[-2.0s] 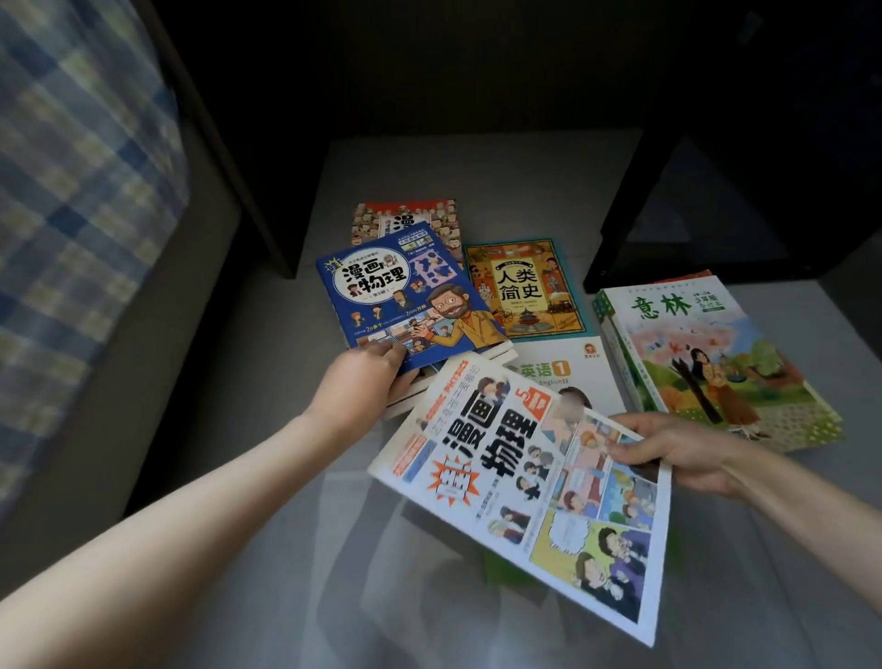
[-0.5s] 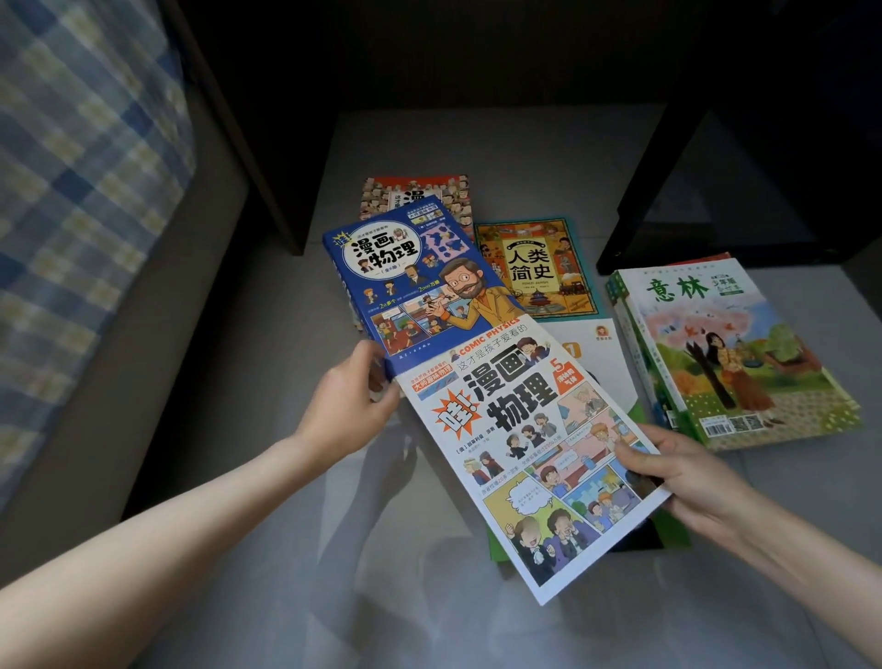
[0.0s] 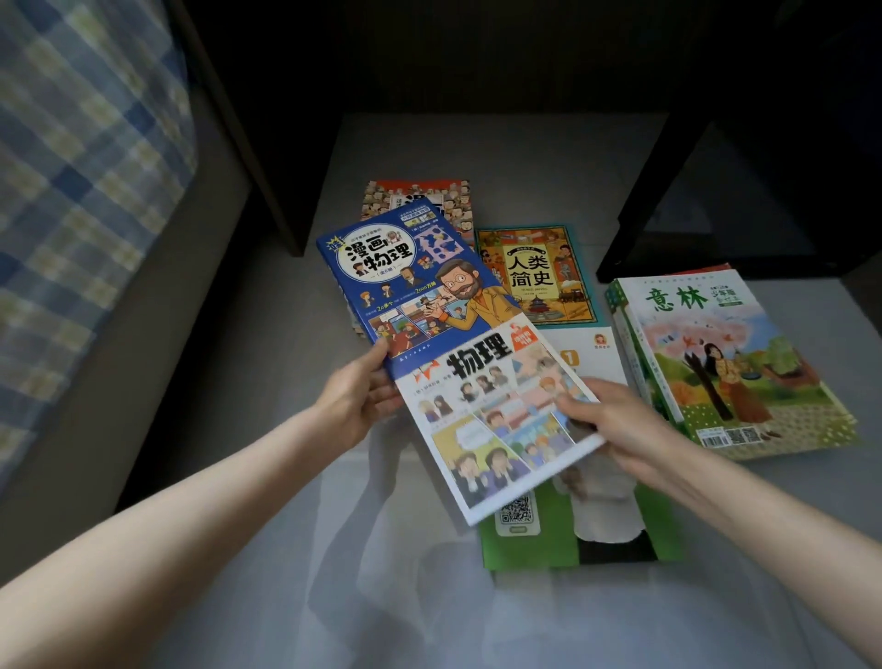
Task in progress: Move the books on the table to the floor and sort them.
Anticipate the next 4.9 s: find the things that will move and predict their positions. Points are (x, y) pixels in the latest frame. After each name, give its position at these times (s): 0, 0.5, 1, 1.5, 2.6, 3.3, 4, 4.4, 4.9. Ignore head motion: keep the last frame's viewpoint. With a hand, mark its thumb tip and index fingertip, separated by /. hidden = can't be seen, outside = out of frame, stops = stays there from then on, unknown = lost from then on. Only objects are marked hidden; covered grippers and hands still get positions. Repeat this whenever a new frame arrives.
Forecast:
stack of physics comics with blue cover: (416, 283) (414, 288) (512, 329) (591, 343) (587, 338) (422, 223) (415, 241) stops
white physics comic book: (493, 411) (464, 371) (479, 453) hidden hidden hidden hidden hidden hidden
left hand: (392, 342)/(402, 362) (404, 323)/(407, 330) (458, 400)/(450, 365) (534, 369)/(519, 302) (569, 286)/(530, 238) (366, 191)/(348, 201) (381, 230)/(364, 213) outside unknown
right hand: (551, 402)/(543, 393) (503, 362)/(508, 350) (537, 367)/(537, 330) (598, 386)/(608, 347) (681, 306)/(658, 277) (454, 236)/(462, 233) (462, 207)/(459, 226) unknown

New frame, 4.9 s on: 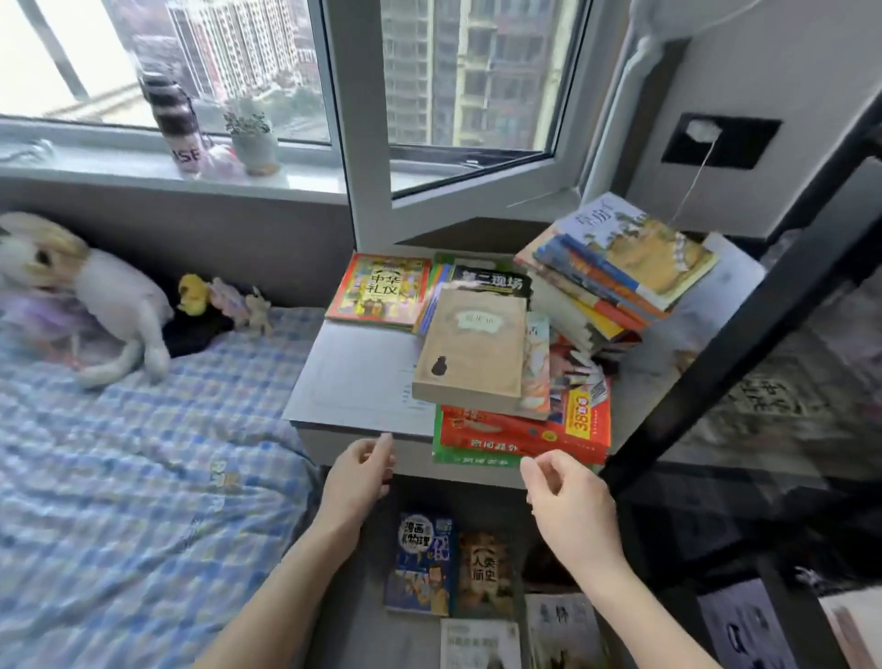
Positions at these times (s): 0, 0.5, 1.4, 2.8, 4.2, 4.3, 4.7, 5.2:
black book with two children on cover: (489, 286) (489, 286) (489, 286) (486, 290) (331, 363) (314, 384) (285, 524) outside
bunch of magazines with green cover: (469, 263) (469, 263) (469, 263) (471, 253) (307, 295) (298, 307) (262, 407) (403, 659)
red-bordered etiquette book: (382, 290) (382, 290) (386, 293) (370, 293) (299, 281) (291, 293) (253, 388) (392, 601)
left hand: (390, 434)/(396, 450) (357, 318)/(346, 333) (352, 301)/(332, 307) (344, 315)/(327, 310) (304, 326)/(303, 340) (292, 344)/(293, 357) (255, 466)/(261, 473) outside
right hand: (521, 454)/(525, 483) (427, 306)/(452, 298) (438, 329)/(432, 295) (434, 301)/(439, 272) (331, 339)/(378, 351) (311, 356)/(363, 367) (294, 487)/(340, 472) outside

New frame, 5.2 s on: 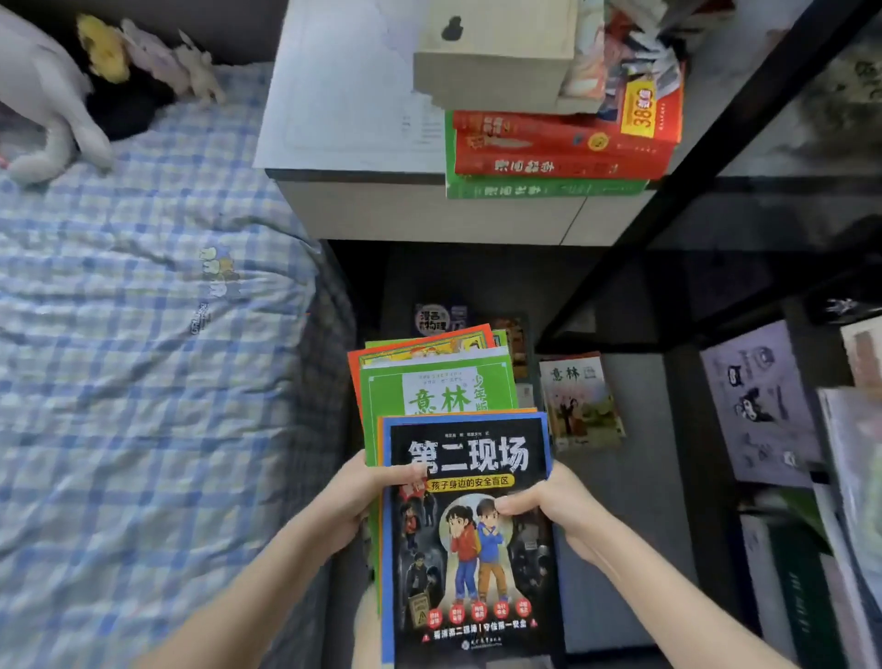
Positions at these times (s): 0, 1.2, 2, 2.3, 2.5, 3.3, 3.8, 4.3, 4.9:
black book with two children on cover: (473, 541) (437, 515) (451, 515) (474, 487) (478, 480) (464, 460) (411, 444) (406, 438) (404, 446)
blue-bordered inventions book: hidden hidden (416, 518) (429, 522) (429, 523) (430, 517) (430, 517) (430, 517) (441, 527)
bunch of magazines with green cover: (438, 389) (431, 466) (427, 470) (427, 471) (426, 472) (428, 496) stops
red-bordered etiquette book: (420, 346) (425, 446) (427, 450) (426, 450) (426, 450) (428, 480) stops
left hand: (433, 473)/(427, 453) (425, 500)/(416, 499) (415, 467)/(405, 471) (422, 480)/(409, 467) (420, 482)/(406, 460) (428, 482)/(424, 475) (394, 435)/(391, 436) (393, 427)/(382, 426) (422, 459)/(420, 464)
right hand: (502, 518)/(498, 481) (454, 518)/(458, 506) (481, 485)/(482, 488) (499, 457)/(511, 449) (506, 439)/(508, 441) (492, 424)/(495, 420) (436, 408)/(432, 411) (438, 452)/(441, 447) (459, 486)/(463, 481)

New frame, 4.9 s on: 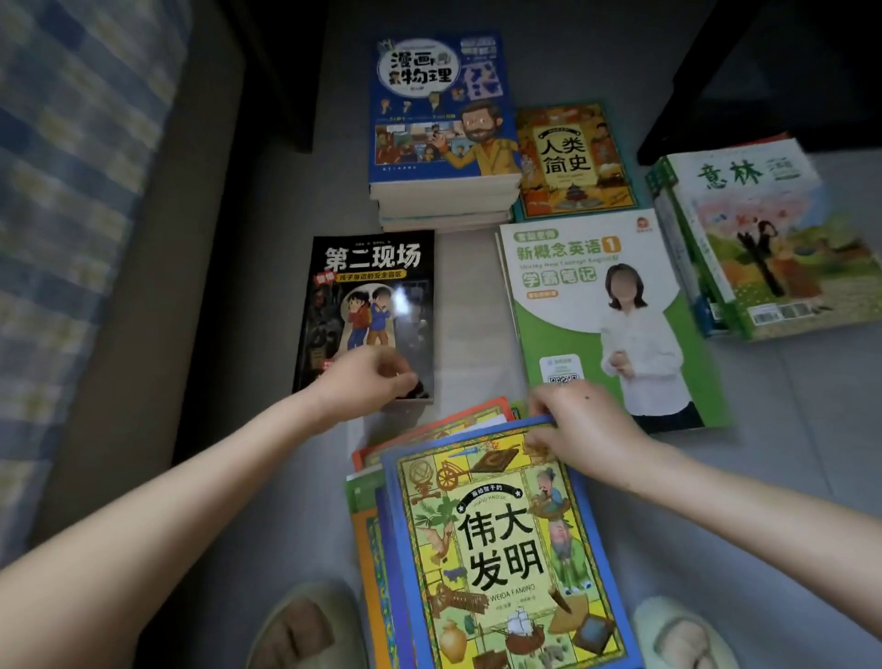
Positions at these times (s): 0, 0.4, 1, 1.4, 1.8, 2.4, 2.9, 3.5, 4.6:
blue-bordered inventions book: (506, 555) (519, 461) (426, 363) (409, 349) hidden hidden hidden hidden hidden
purple-bordered festivals book: (395, 586) (395, 586) (572, 545) (645, 338) (440, 350) (438, 346) (410, 249) (638, 112) hidden
orange-bordered zodiac book: (368, 586) (368, 586) (368, 586) (368, 586) (368, 586) (491, 577) (448, 371) (606, 206) (631, 94)
left hand: (417, 373)/(413, 385) (438, 365)/(422, 347) (338, 297)/(327, 290) (333, 289)/(323, 285) (379, 290)/(382, 297) (373, 303)/(374, 303) (330, 243)/(392, 285) (560, 171)/(532, 144) (547, 88)/(561, 65)
right hand: (519, 432)/(529, 418) (554, 310)/(548, 314) (601, 458)/(592, 437) (695, 238)/(703, 224) (514, 289)/(539, 298) (519, 481)/(535, 471) (482, 288)/(487, 273) (656, 195)/(675, 174) (675, 160)/(668, 154)

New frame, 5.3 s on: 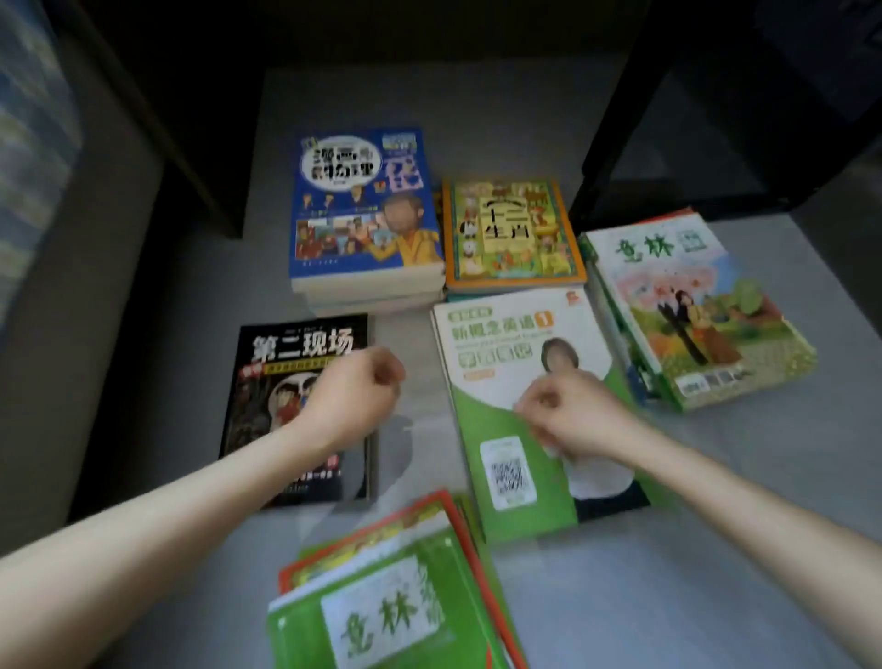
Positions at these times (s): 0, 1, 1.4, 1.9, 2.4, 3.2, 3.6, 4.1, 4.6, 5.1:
bunch of magazines with green cover: (386, 617) outside (408, 618) (531, 498) (533, 483) (680, 350) (686, 323) stops
red-bordered etiquette book: (393, 531) (393, 531) (393, 531) (393, 531) (393, 531) (393, 531) (393, 531) outside outside (484, 348)
left hand: (387, 377)/(404, 376) (360, 630)/(356, 596) (398, 473)/(366, 439) (449, 372)/(452, 378) (474, 377)/(451, 387) (572, 286)/(582, 291) (467, 375)/(471, 373) (303, 589)/(288, 615) (353, 606)/(351, 594) (384, 277)/(411, 284)
right hand: (516, 403)/(523, 426) (447, 630)/(467, 590) (484, 536)/(480, 499) (588, 435)/(583, 411) (587, 402)/(583, 381) (748, 335)/(743, 335) (761, 289)/(759, 283) (461, 584)/(471, 576) (454, 636)/(460, 618) (589, 404)/(575, 377)

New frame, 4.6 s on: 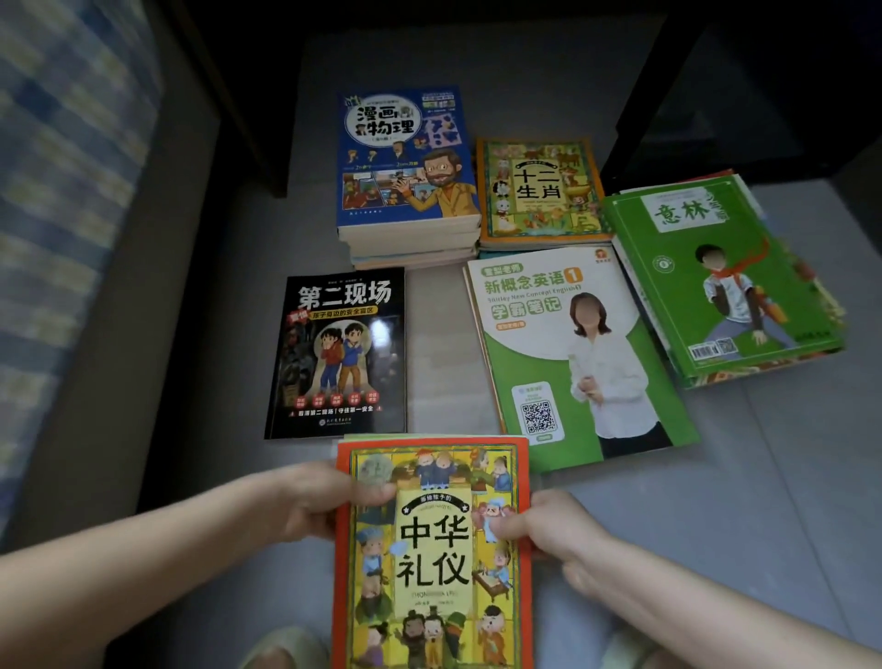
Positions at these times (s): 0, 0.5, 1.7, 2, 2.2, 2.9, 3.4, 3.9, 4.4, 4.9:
red-bordered etiquette book: (434, 559) (529, 260) (528, 170) (535, 166) stops
left hand: (398, 500)/(395, 494) (434, 206)/(458, 215) (438, 215)/(423, 183) (472, 123)/(489, 132) outside unknown
right hand: (484, 536)/(489, 525) (622, 304)/(607, 300) (552, 212)/(525, 197) outside unknown

